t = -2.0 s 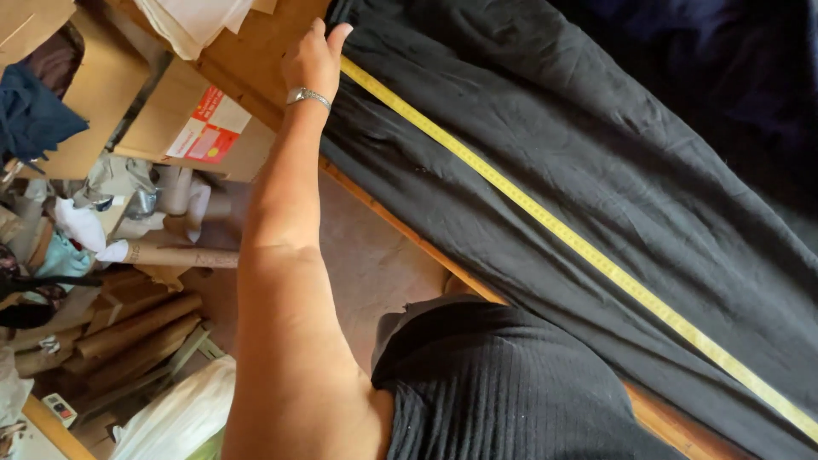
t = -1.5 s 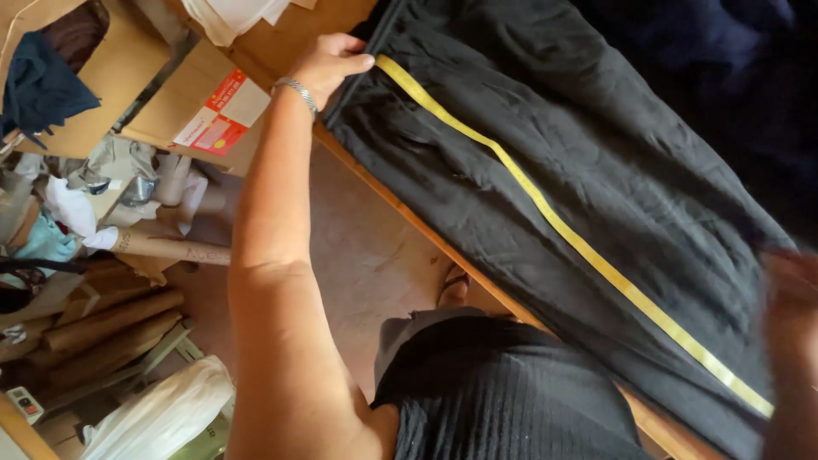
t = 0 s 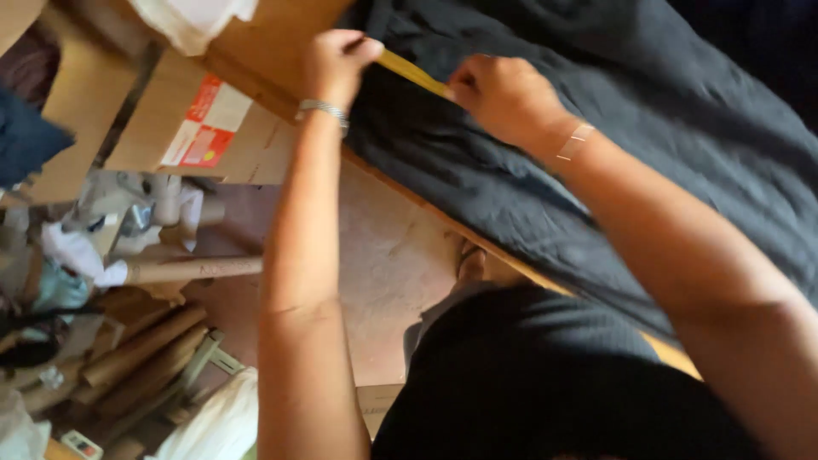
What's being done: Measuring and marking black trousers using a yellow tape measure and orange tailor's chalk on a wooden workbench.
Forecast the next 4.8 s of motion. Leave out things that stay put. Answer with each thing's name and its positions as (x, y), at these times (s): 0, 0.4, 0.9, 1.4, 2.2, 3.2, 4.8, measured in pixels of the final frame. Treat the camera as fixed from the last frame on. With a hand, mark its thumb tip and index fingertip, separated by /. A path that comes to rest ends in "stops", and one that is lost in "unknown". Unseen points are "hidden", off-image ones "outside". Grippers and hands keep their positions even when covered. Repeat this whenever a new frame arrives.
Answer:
yellow tape measure: (422, 77) (600, 176) (706, 263) (737, 284) (794, 302) outside hidden
left hand: (379, 47)/(366, 33) (367, 40)/(355, 30) (383, 45)/(381, 7) (637, 240)/(625, 194) (729, 271)/(703, 218) outside (423, 169)/(386, 145)
right hand: (452, 91)/(458, 90) (633, 193)/(644, 201) (619, 183)/(624, 191) (630, 212)/(643, 214) outside outside unknown

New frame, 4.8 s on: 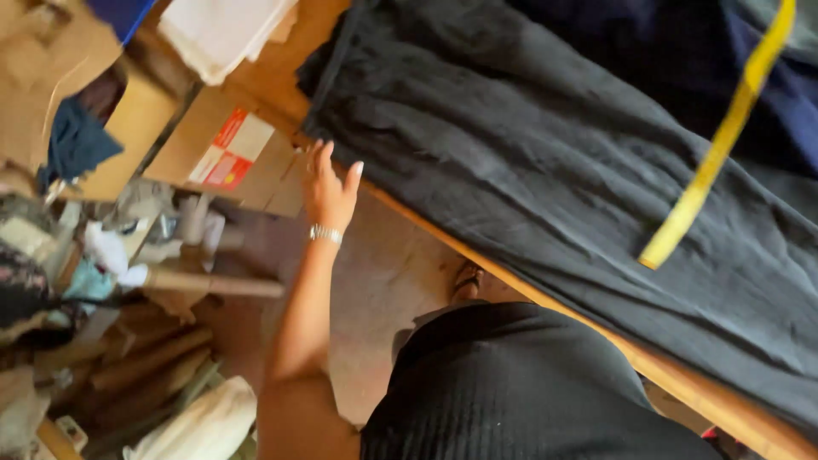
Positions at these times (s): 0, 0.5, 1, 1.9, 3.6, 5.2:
yellow tape measure: hidden (732, 132) outside outside outside (544, 246)
charcoal trousers with zip pocket: (562, 179) (548, 193) (547, 196) (620, 242) outside hidden
left hand: (359, 165)/(330, 144) (323, 125)/(312, 121) (423, 114)/(424, 59) (645, 224)/(671, 180) (705, 307)/(707, 298) (475, 278)/(482, 258)

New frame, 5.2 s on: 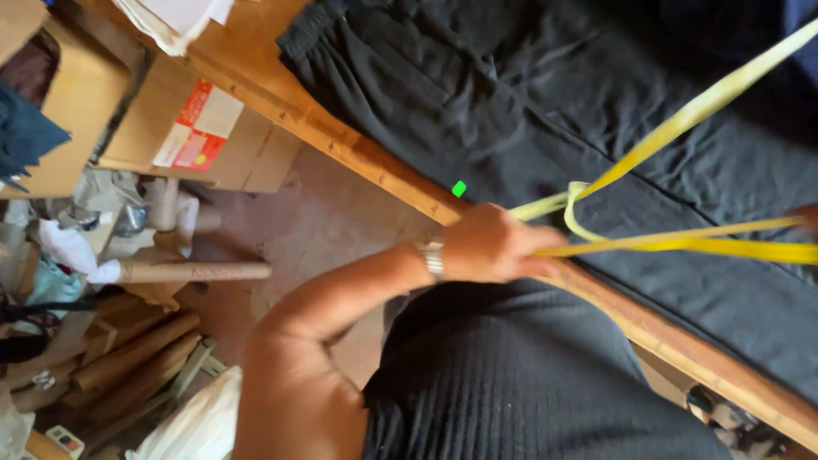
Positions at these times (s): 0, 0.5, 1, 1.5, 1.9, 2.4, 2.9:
yellow tape measure: (626, 230) (584, 244) (623, 244) (473, 176) (458, 145) (481, 187) (425, 114)
stack of white papers: (179, 18) (179, 18) (179, 18) (179, 18) (179, 18) outside outside
left hand: (555, 272)/(561, 248) (354, 220)/(327, 215) (539, 223)/(495, 218) (366, 108)/(359, 103) (330, 47)/(331, 45) outside (351, 19)/(343, 14)

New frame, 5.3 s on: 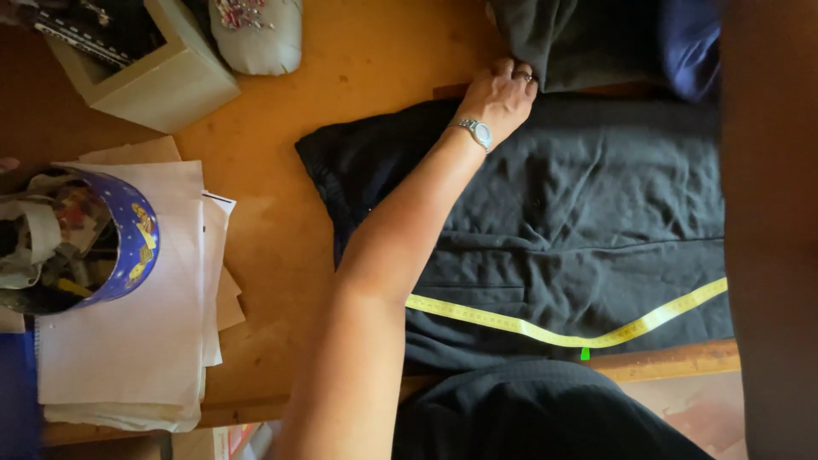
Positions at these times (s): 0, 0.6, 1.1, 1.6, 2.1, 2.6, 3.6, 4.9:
yellow tape measure: (575, 341) (575, 341) (575, 341) (575, 341) (438, 269) (432, 255) (408, 245) (535, 240)
left hand: (520, 91)/(524, 89) (502, 91)/(522, 83) (409, 265)/(414, 261) (420, 368)/(408, 354) (339, 321)/(325, 303) (342, 263)/(341, 264) (352, 267)/(329, 251) (602, 321)/(581, 267)

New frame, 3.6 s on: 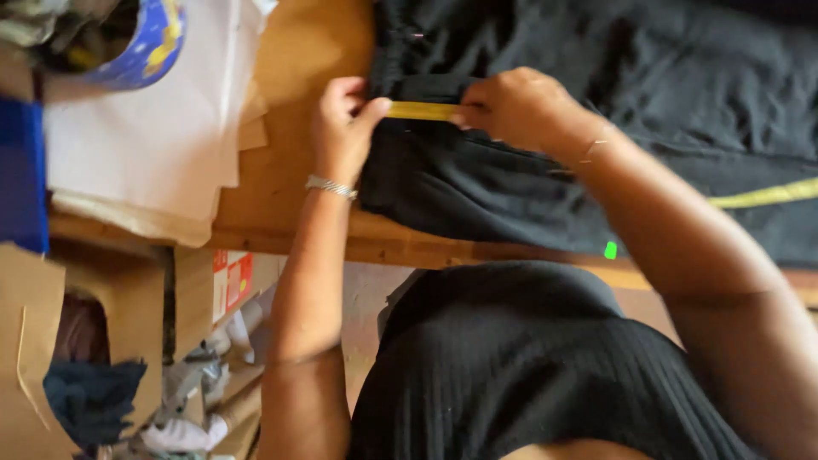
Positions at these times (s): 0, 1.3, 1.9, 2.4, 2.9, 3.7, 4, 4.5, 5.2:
yellow tape measure: (441, 112) (575, 134) (673, 152) (647, 152) (681, 151) (784, 177) (779, 181) (764, 182) outside
left hand: (385, 103)/(362, 83) (633, 209)/(631, 141) (655, 224)/(635, 143) (759, 244)/(804, 181) outside outside outside outside outside
right hand: (456, 116)/(468, 113) (616, 138)/(631, 142) outside outside outside outside outside outside outside

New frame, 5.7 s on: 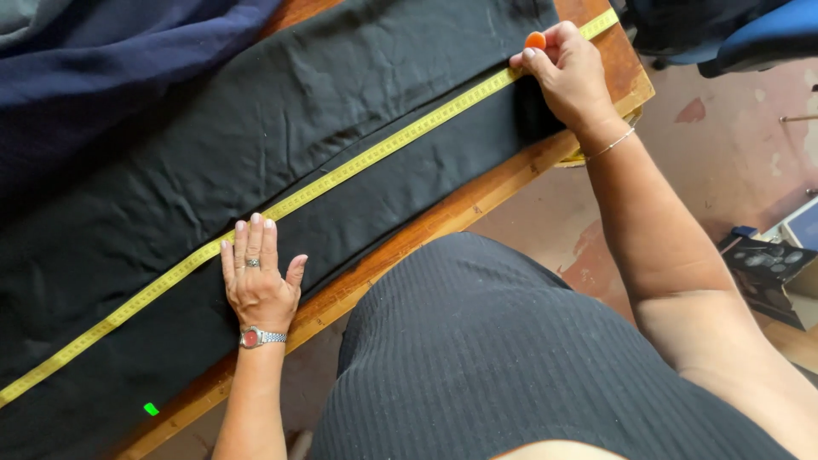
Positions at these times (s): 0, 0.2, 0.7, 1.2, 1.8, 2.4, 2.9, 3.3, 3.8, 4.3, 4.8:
orange tailor's chalk: (536, 41) (530, 45) (530, 40) (552, 26) (532, 89) (525, 57) (519, 27) (520, 33) (542, 29) (563, 26) (570, 25)
left hand: (305, 254)/(269, 221) (304, 237)/(267, 222) (483, 97)/(489, 98) (472, 98)/(493, 91) stops
right hand: (525, 51)/(535, 49) (523, 53)/(533, 52) (522, 49)/(532, 49) (543, 35)/(546, 35) (534, 97)/(533, 91) (569, 50)/(561, 44) (521, 32)/(507, 22) (519, 37)/(505, 35) (569, 20)/outside (549, 43)/(543, 43) (549, 45)/(543, 40)

